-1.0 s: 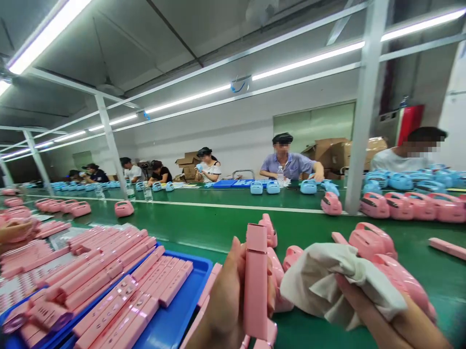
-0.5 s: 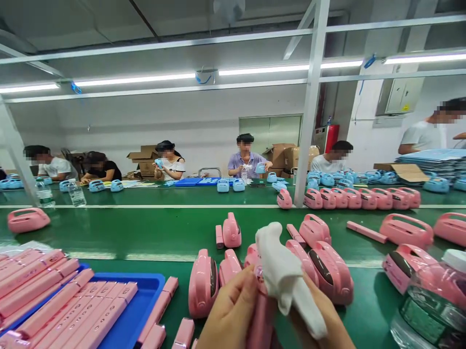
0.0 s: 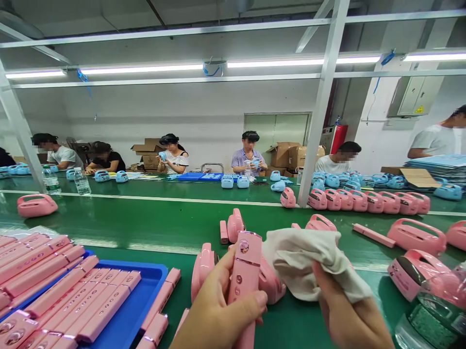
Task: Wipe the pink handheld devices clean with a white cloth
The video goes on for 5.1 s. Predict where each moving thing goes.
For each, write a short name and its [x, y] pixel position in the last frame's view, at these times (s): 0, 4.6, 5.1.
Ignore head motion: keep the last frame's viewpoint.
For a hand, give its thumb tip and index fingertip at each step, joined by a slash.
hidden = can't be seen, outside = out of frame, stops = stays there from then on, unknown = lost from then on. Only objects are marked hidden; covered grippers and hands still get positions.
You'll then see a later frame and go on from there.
white cloth: [309, 264] hidden [297, 286]
left hand: [267, 283]/[254, 250] [120, 306]/[116, 298] [162, 257]/[161, 271]

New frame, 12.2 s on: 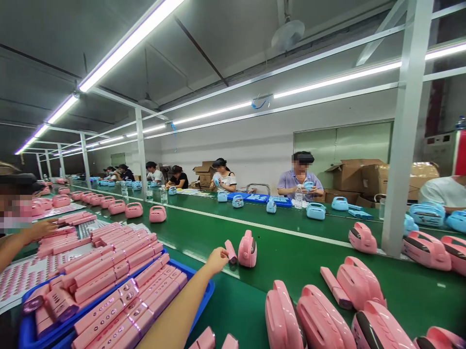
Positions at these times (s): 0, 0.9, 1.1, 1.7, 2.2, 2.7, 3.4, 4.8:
white cloth: hidden [312, 347] [334, 331] outside outside outside outside outside
pink handheld microphone: hidden [212, 270] [265, 290] [301, 342] outside outside outside outside
left hand: [231, 257]/[229, 255] [211, 268]/[212, 272] [271, 302]/[267, 282] [314, 330]/[324, 344] outside [322, 340]/[332, 341] [316, 328]/outside outside

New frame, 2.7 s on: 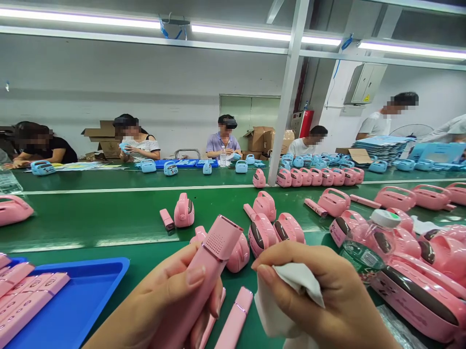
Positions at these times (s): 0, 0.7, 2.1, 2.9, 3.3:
white cloth: [285, 299] [274, 287] [274, 301] [278, 298] [269, 273]
pink handheld microphone: [198, 286] [197, 285] [217, 296] [222, 293] [216, 286]
left hand: [211, 266]/[225, 258] [205, 260]/[220, 290] [218, 274]/[238, 322] [220, 273]/[247, 302] [220, 258]/[236, 326]
right hand: [263, 275]/[259, 288] [252, 261]/[243, 246] [255, 252]/[274, 287] [258, 248]/[270, 279] [264, 229]/[255, 218]

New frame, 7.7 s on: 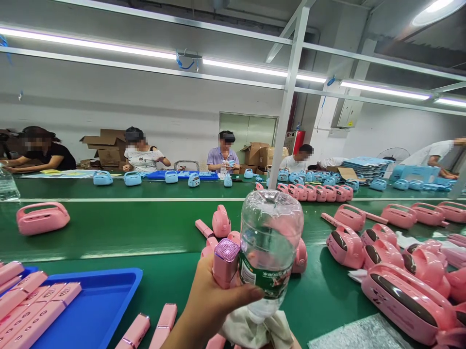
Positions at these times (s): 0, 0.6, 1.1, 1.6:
pink handheld microphone: [226, 267] [219, 280] [217, 278] [225, 269]
clear plastic bottle with green label: [268, 254] hidden hidden [328, 274]
left hand: [268, 298]/[255, 244] [219, 241]/[235, 257] [212, 242]/[232, 253] [219, 240]/[232, 249]

